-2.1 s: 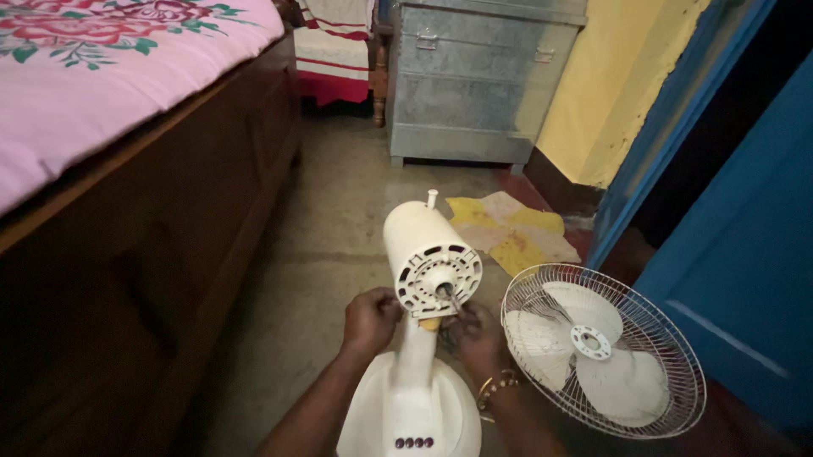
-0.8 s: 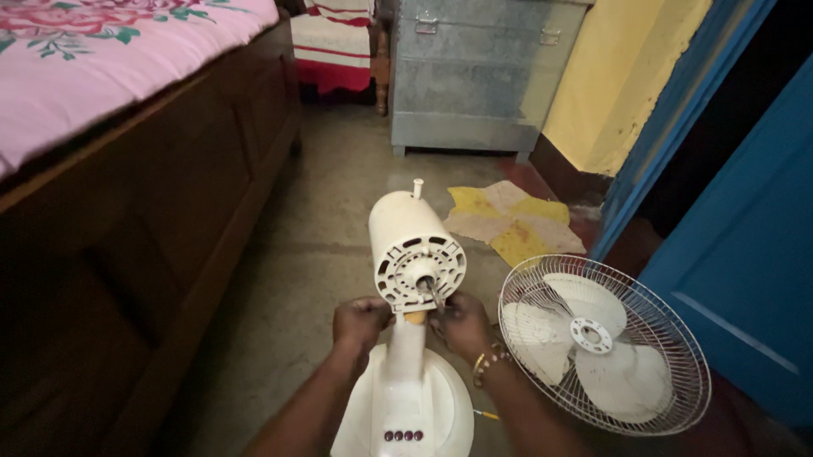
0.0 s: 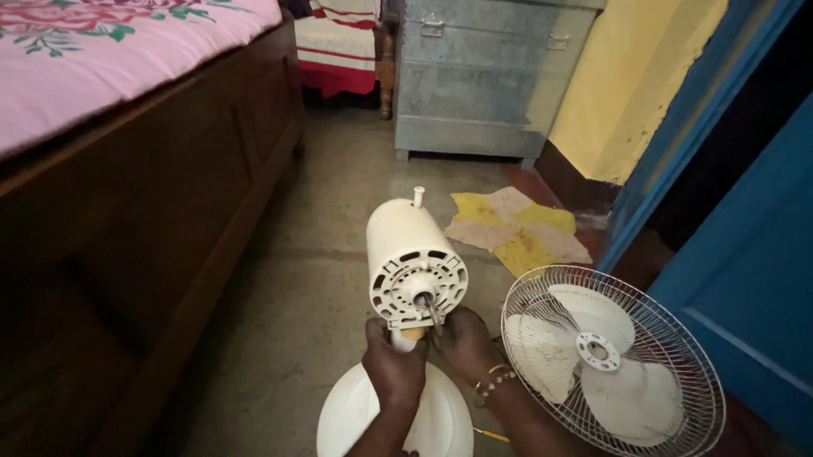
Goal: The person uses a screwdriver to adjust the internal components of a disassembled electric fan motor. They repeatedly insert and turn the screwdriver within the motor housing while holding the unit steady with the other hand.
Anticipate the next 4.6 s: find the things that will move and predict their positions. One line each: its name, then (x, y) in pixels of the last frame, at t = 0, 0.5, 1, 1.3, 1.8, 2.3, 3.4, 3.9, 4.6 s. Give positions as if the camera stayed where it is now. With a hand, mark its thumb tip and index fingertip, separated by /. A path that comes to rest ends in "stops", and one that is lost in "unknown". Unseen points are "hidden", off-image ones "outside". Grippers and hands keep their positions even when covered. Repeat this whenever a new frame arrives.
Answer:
white table fan body with motor: (409, 310) (412, 311) (412, 312) (411, 312) (411, 310) (411, 310) (411, 309) (406, 308) (389, 306)
left hand: (428, 334)/(395, 323) (427, 341)/(397, 326) (428, 340)/(398, 327) (428, 337)/(396, 324) (424, 337)/(396, 327) (424, 340)/(394, 327) (395, 326)/(396, 321) (397, 327)/(388, 321) (384, 329)/(375, 318)
right hand: (433, 329)/(433, 320) (431, 332)/(429, 323) (430, 332)/(430, 321) (431, 337)/(427, 320) (435, 328)/(433, 314) (438, 323)/(436, 299) (434, 310)/(427, 300) (426, 331)/(420, 314) (416, 323)/(414, 303)

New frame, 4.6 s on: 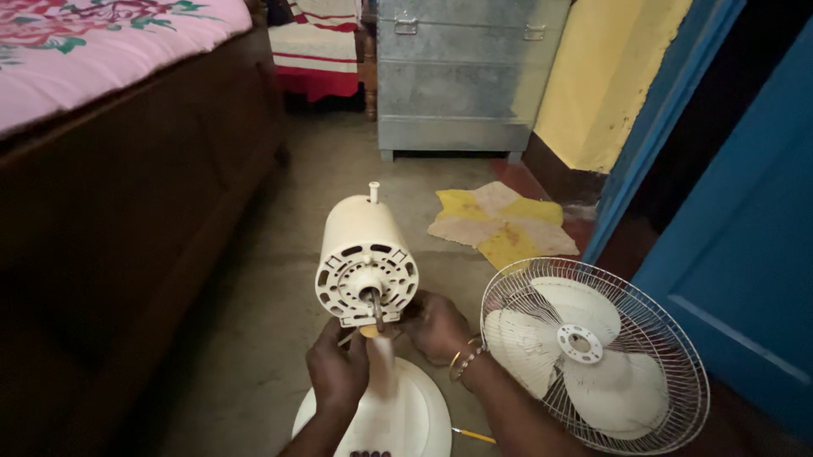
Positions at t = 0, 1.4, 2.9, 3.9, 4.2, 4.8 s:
white table fan body with motor: (366, 307) (385, 309) stops
left hand: (360, 331)/(352, 320) (374, 332)/(367, 327) (376, 330)/(370, 322) (376, 332)/(371, 326) (375, 331)/(370, 323) (380, 329)/(368, 316)
right hand: (394, 323)/(392, 303) (420, 325)/(415, 333) (423, 319)/(422, 302) (424, 319)/(421, 329) (413, 322)/(415, 330) (422, 318)/(416, 301)

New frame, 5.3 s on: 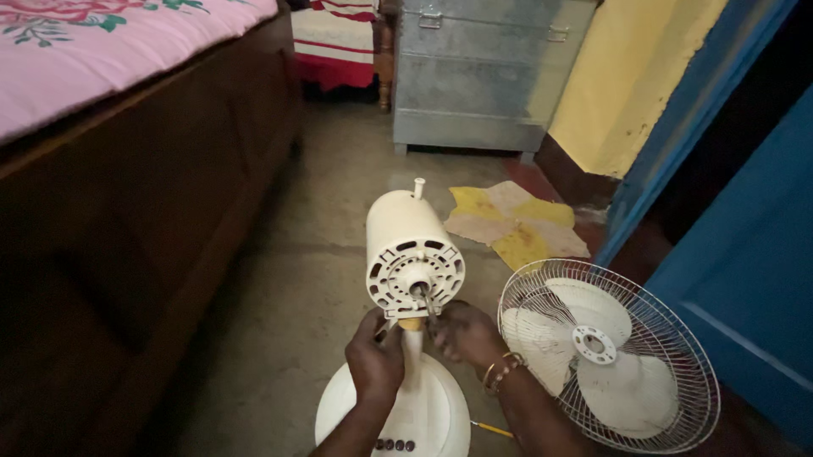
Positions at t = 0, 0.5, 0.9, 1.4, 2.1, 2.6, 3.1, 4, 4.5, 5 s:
left hand: (397, 324)/(384, 306) (398, 326)/(387, 311) (397, 325)/(389, 309) (397, 327)/(390, 318) (398, 325)/(392, 315) (396, 328)/(392, 317) (397, 328)/(391, 319) (396, 327)/(391, 317) (398, 330)/(390, 313) (381, 315)/(374, 287)
right hand: (445, 312)/(432, 322) (444, 299)/(431, 311) (435, 319)/(437, 308) (427, 313)/(430, 311) (429, 319)/(434, 316) (433, 314)/(435, 297) (433, 321)/(432, 318) (432, 317)/(435, 317) (433, 369)/(433, 362) (482, 449)/(483, 444)

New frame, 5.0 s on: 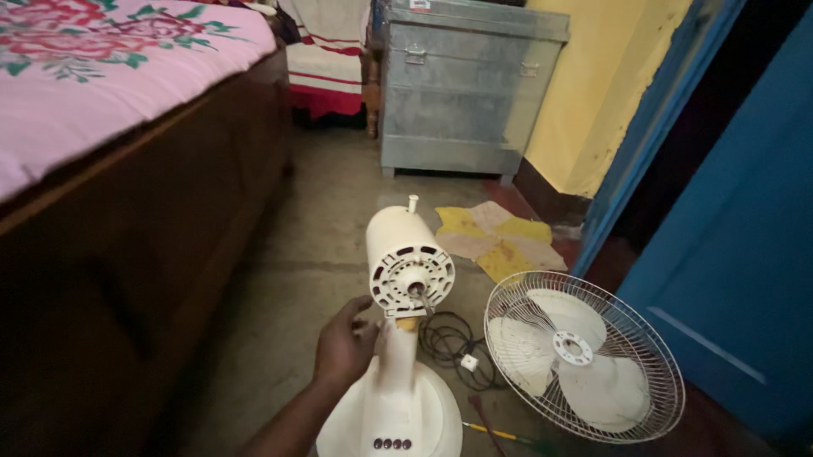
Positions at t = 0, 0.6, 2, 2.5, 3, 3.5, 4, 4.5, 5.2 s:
white table fan body with motor: (404, 307) (406, 303) (412, 300) (411, 307) (409, 308) (410, 308) (408, 309) (406, 308) (416, 294)
small dark-handled brush: hidden hidden (411, 318) (445, 279) (484, 288) (467, 294) (512, 370) hidden hidden
left hand: (375, 324)/(368, 298) (422, 255)/(425, 229) (403, 208)/(423, 229) (405, 209)/(423, 228) (417, 225)/(418, 220) (416, 228)/(417, 221) (389, 247)/(382, 224) (399, 329)/(376, 243) (409, 322)/(408, 238)
right hand: (473, 456)/(474, 451) (469, 369)/(470, 354) (401, 320)/(408, 311) (452, 288)/(456, 275) (473, 284)/(467, 282) (466, 294)/(469, 291) (483, 366)/(488, 359) (443, 398)/(461, 353) (390, 307)/(475, 251)

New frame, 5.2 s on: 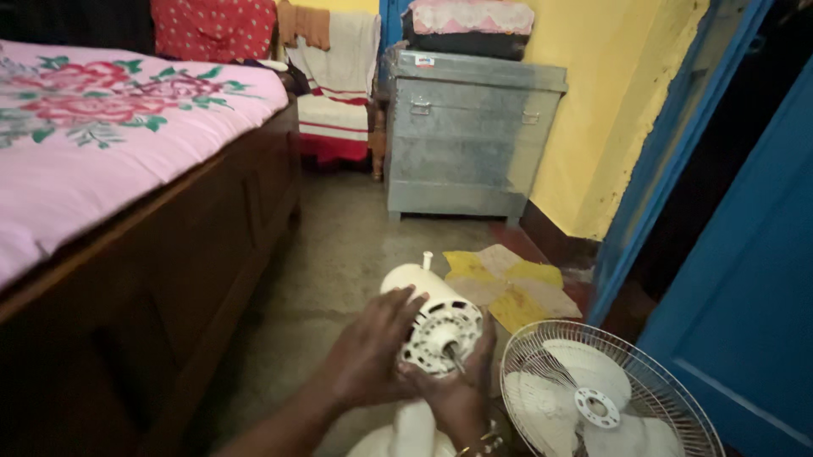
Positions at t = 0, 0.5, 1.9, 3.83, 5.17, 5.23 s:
white table fan body with motor: (429, 353) (433, 353) (432, 373) stops
left hand: (422, 385)/(421, 295) (427, 380)/(427, 287) (425, 388)/(459, 325) (419, 384)/(450, 308) (424, 392)/(453, 314) (424, 392)/(453, 315)
right hand: (403, 368)/(489, 305) (404, 359)/(493, 306) (444, 406)/(475, 328) unknown

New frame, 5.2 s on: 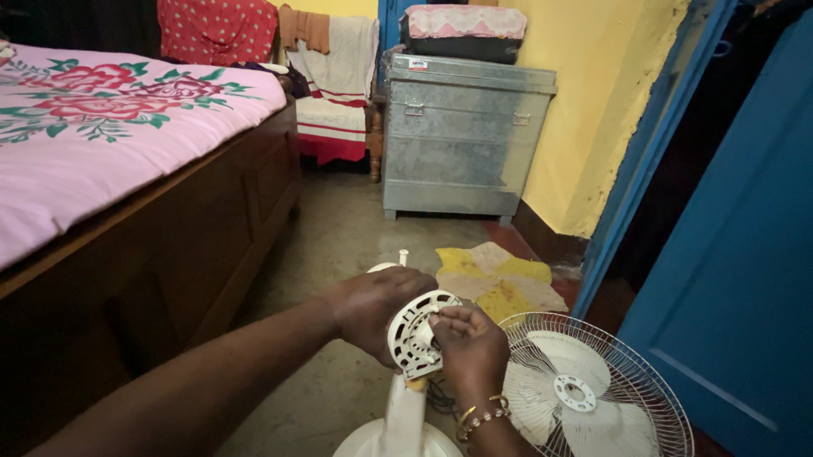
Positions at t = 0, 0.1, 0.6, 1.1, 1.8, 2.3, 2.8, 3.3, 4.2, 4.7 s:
right hand: (431, 320)/(442, 317) (431, 319)/(441, 317) (432, 321)/(443, 322) (432, 326)/(443, 324) (432, 326)/(441, 324) (431, 336)/(441, 331) (431, 338)/(440, 334) (430, 335)/(437, 331) stops

